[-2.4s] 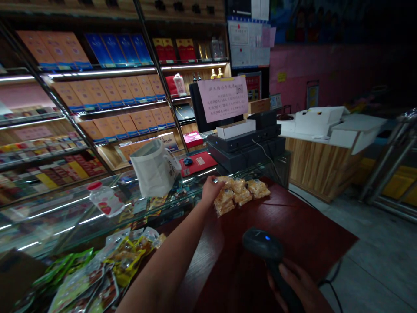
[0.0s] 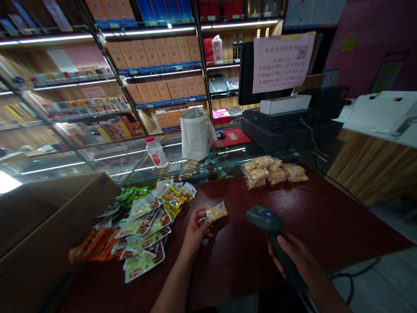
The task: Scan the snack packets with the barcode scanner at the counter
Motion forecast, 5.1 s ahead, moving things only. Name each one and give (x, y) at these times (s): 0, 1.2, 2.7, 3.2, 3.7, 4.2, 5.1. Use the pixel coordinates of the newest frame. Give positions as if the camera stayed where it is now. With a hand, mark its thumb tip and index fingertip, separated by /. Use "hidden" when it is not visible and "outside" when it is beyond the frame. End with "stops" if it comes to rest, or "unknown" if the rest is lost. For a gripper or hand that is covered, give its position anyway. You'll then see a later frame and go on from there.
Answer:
black handheld barcode scanner: (267, 223) (252, 230) (303, 211) (303, 210) (304, 210) (292, 215) (273, 236)
small wrapped golden pastry: (217, 211) (218, 213) (284, 153) (287, 157) (287, 162) stops
left hand: (213, 219)/(206, 210) (211, 217)/(208, 207) (281, 155)/(279, 144) (286, 154)/(282, 152) (288, 158)/(289, 152) (207, 210)/(211, 202) (133, 226)/(137, 219)
right hand: (276, 235)/(271, 250) (260, 240)/(259, 258) (317, 220)/(295, 222) unknown

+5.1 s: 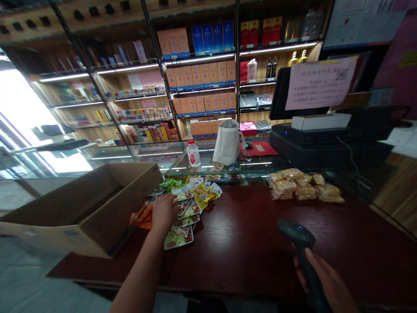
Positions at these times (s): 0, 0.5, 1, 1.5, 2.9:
black handheld barcode scanner: (298, 237) (317, 273) outside outside (306, 281)
light green snack pouch: (180, 207) (174, 201) (232, 250) (245, 247) (257, 239)
left hand: (174, 204)/(177, 200) (182, 203)/(185, 202) (212, 266)/(219, 253) (235, 253)/(231, 249) (250, 251)/(246, 260)
right hand: (307, 255)/(296, 263) (327, 293)/(310, 294) outside outside (323, 308)/outside

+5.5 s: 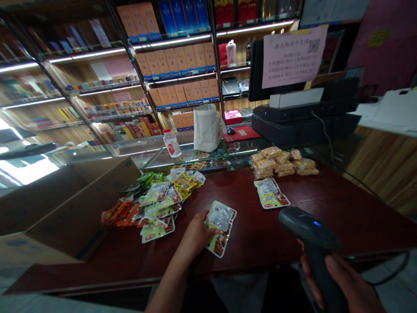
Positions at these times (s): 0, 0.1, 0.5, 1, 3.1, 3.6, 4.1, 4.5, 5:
black handheld barcode scanner: hidden hidden (292, 232) (282, 240) hidden hidden (298, 224) (267, 189) (248, 184)
light green snack pouch: (220, 228) (219, 226) (227, 218) (238, 216) (272, 193) stops
light green snack pouch: (156, 194) (156, 194) (156, 194) (156, 194) (156, 194) (154, 190) (170, 174) (218, 183) (211, 182)
left hand: (218, 231)/(213, 214) (218, 230)/(214, 223) (223, 228)/(221, 230) (232, 228)/(229, 236) (178, 191)/(175, 192) (164, 193)/(147, 187) (171, 185)/(166, 184) (222, 193)/(218, 188) (216, 193)/(212, 189)

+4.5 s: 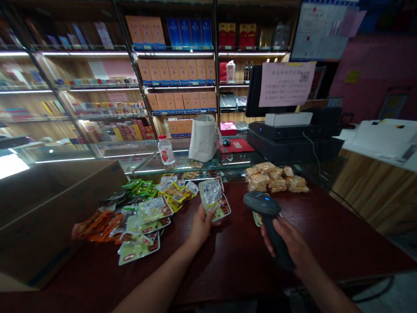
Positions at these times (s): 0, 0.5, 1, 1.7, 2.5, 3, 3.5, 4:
black handheld barcode scanner: (265, 208) (245, 201) (252, 201) (256, 194) (316, 207) (315, 216) (275, 225) (276, 225)
light green snack pouch: (214, 198) (207, 197) (216, 198) (217, 198) (266, 205) stops
light green snack pouch: (155, 210) (155, 210) (155, 210) (155, 210) (155, 210) (155, 210) (154, 211) (188, 212)
left hand: (216, 208)/(212, 202) (210, 208)/(206, 203) (214, 212)/(214, 208) (214, 211)/(213, 207) (262, 206)/(260, 204) (247, 213)/(236, 198) (163, 221)/(160, 211) (173, 228)/(184, 211)
right hand: (271, 219)/(263, 225) (251, 211)/(246, 221) (260, 209)/(251, 217) (266, 202)/(255, 206) (327, 223)/(309, 229) (326, 235)/(307, 234) (282, 239)/(270, 241) (284, 240)/(272, 236)

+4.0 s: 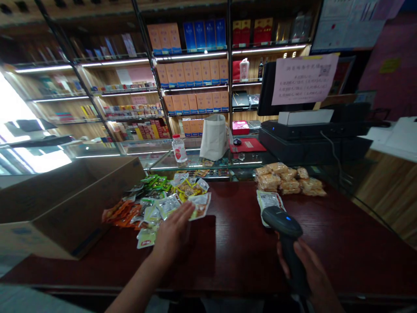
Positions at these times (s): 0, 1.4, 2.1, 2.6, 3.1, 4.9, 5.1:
black handheld barcode scanner: (284, 225) (274, 234) (264, 237) (306, 238) (373, 249) (370, 249) (377, 251)
light green snack pouch: (197, 206) (231, 219) (230, 214) (247, 219) (274, 202) hidden hidden
left hand: (183, 219)/(194, 205) (225, 230)/(222, 238) (225, 230)/(221, 239) (245, 231)/(238, 236) (272, 202)/(263, 209) unknown
right hand: (292, 241)/(279, 237) (283, 253)/(267, 261) (275, 258)/(260, 256) (326, 275)/(304, 267) (393, 282)/(349, 261) (384, 274)/(346, 260) (391, 274)/(351, 270)

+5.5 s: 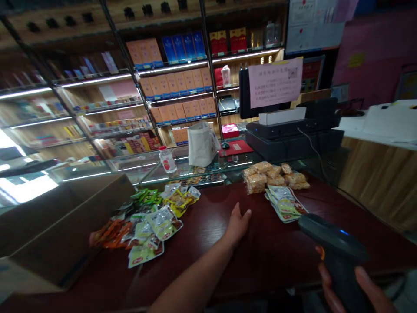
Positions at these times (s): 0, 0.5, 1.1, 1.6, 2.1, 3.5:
black handheld barcode scanner: (327, 237) (306, 238) (295, 246) (284, 251) (275, 246) (260, 246)
light green snack pouch: (164, 223) (161, 224) (204, 251) (208, 247) (212, 242) (226, 227)

